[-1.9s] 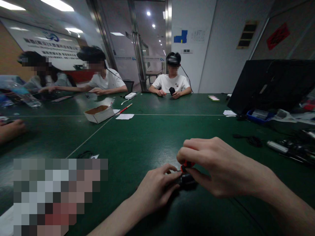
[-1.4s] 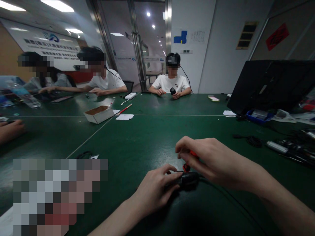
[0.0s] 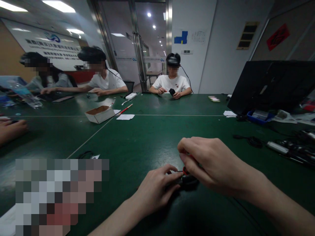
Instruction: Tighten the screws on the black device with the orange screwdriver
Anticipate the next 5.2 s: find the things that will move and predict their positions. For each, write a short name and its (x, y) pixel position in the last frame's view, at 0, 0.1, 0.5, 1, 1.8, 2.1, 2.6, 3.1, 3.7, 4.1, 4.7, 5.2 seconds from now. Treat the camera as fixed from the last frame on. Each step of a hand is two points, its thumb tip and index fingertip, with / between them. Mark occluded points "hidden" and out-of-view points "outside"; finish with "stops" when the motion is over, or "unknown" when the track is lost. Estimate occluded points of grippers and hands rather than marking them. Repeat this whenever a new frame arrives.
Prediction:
orange and black screwdriver: (186, 170) (192, 160) (187, 160) (196, 187) (187, 161) (197, 172) (195, 159) (187, 161) (192, 157) (189, 160) (194, 171) (190, 155)
left hand: (178, 186)/(185, 180) (177, 186)/(185, 180) (177, 186)/(185, 179) (176, 186)/(181, 186) (177, 185)/(185, 181) (177, 186)/(184, 181) (177, 186)/(184, 179) (177, 186)/(185, 179) (177, 186)/(185, 179) (177, 186)/(184, 180) (176, 185)/(182, 182) (177, 185)/(182, 183)
right hand: (181, 160)/(186, 162) (180, 161)/(190, 161) (183, 164)/(182, 160) (181, 204)/(182, 198) (187, 166)/(182, 162) (185, 194)/(195, 190) (177, 162)/(188, 155) (186, 165)/(182, 164) (181, 155)/(185, 154) (184, 163)/(185, 160) (193, 183)/(192, 186) (179, 163)/(184, 157)

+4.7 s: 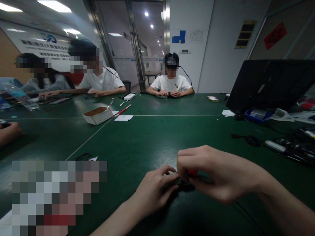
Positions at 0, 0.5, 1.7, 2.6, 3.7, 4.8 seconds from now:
orange and black screwdriver: (192, 172) (188, 157) (186, 147) (179, 138) (180, 135) (182, 135)
black and silver cylindrical device: (182, 183) (182, 181) (178, 183) (177, 177) stops
left hand: (175, 186)/(181, 183) (175, 186)/(180, 184) (179, 189)/(178, 180) (177, 183)/(177, 168) (179, 182)/(176, 172) (179, 180)/(177, 171)
right hand: (191, 185)/(190, 188) (177, 165)/(182, 159) (176, 152)/(182, 147) (177, 142)/(172, 129) (178, 133)/(176, 124) (178, 132)/(181, 123)

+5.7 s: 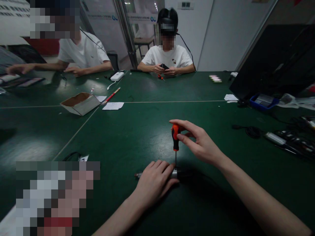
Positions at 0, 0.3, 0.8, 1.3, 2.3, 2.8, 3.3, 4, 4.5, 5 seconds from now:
left hand: (176, 179)/(174, 168) (175, 179)/(174, 168) (175, 179)/(173, 168) (175, 178)/(175, 171) (186, 177)/(172, 169) (186, 179)/(171, 172) (187, 186)/(172, 173) (187, 185)/(173, 172) stops
right hand: (178, 137)/(170, 124) (175, 139)/(177, 127) (176, 140)/(170, 126) (177, 139)/(175, 126) (176, 141)/(174, 127) (177, 140)/(174, 126) (176, 141)/(173, 127) (176, 142)/(173, 127) (177, 140)/(174, 128) (177, 137)/(177, 126)

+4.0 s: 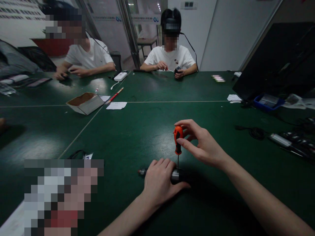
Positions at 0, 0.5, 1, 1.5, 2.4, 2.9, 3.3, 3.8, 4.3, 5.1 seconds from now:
orange and black screwdriver: (178, 142) (180, 142) (181, 141) (183, 140) (179, 139) (181, 139) (183, 139) (182, 139) (186, 137) (184, 161)
left hand: (188, 185)/(174, 172) (189, 183)/(174, 172) (189, 184)/(178, 168) (189, 183)/(177, 166) (189, 182)/(177, 167) (188, 182)/(177, 167) (188, 182)/(177, 167) (189, 181)/(177, 166) (188, 182)/(177, 165) (188, 182)/(175, 171)
right hand: (178, 142)/(175, 127) (179, 141)/(175, 128) (179, 137)/(179, 127) (179, 136)/(183, 125) (181, 134)/(176, 123) (179, 136)/(178, 124) (178, 137)/(184, 124) (179, 136)/(181, 124) (183, 132)/(184, 121) (180, 168)/(179, 170)

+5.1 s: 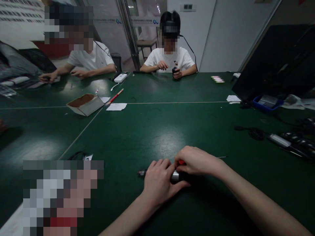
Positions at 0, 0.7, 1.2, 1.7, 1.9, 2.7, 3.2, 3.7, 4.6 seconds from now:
orange and black screwdriver: (184, 162) (183, 151) (185, 140) (185, 139) (184, 140) (184, 140) (181, 140) (184, 139) (189, 134)
left hand: (188, 183)/(175, 172) (188, 183)/(176, 166) stops
right hand: (180, 168)/(179, 170) (181, 156)/(175, 155) (179, 139)/(180, 128) (178, 138)/(180, 128) (178, 139)/(180, 128) (178, 139)/(178, 128) (179, 138)/(178, 125) (179, 136)/(185, 125) (185, 129)/(189, 120)

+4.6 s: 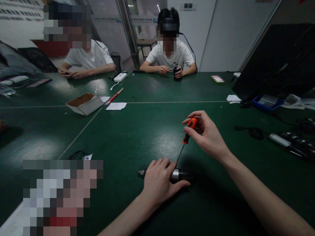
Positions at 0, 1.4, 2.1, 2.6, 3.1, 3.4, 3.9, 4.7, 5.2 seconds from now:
orange and black screwdriver: (188, 133) (205, 165) (288, 203) (285, 182) (282, 161) (194, 141) (183, 142) (175, 160) (184, 168)
black and silver cylindrical device: (174, 174) (175, 182) (256, 182) (279, 175) (314, 165) stops
tiny black screw: hidden (188, 146) (188, 146) (188, 146) (188, 146) (188, 146) (181, 145) hidden hidden
left hand: (188, 182)/(176, 164) (175, 186)/(181, 171) (176, 191)/(187, 180) (176, 191)/(185, 178) (177, 192)/(185, 179) (178, 192)/(185, 179) (177, 188)/(184, 177) (167, 168)/(173, 170) (174, 176)/(179, 178)
right hand: (184, 129)/(188, 119) (196, 174)/(196, 166) (272, 199)/(266, 189) unknown

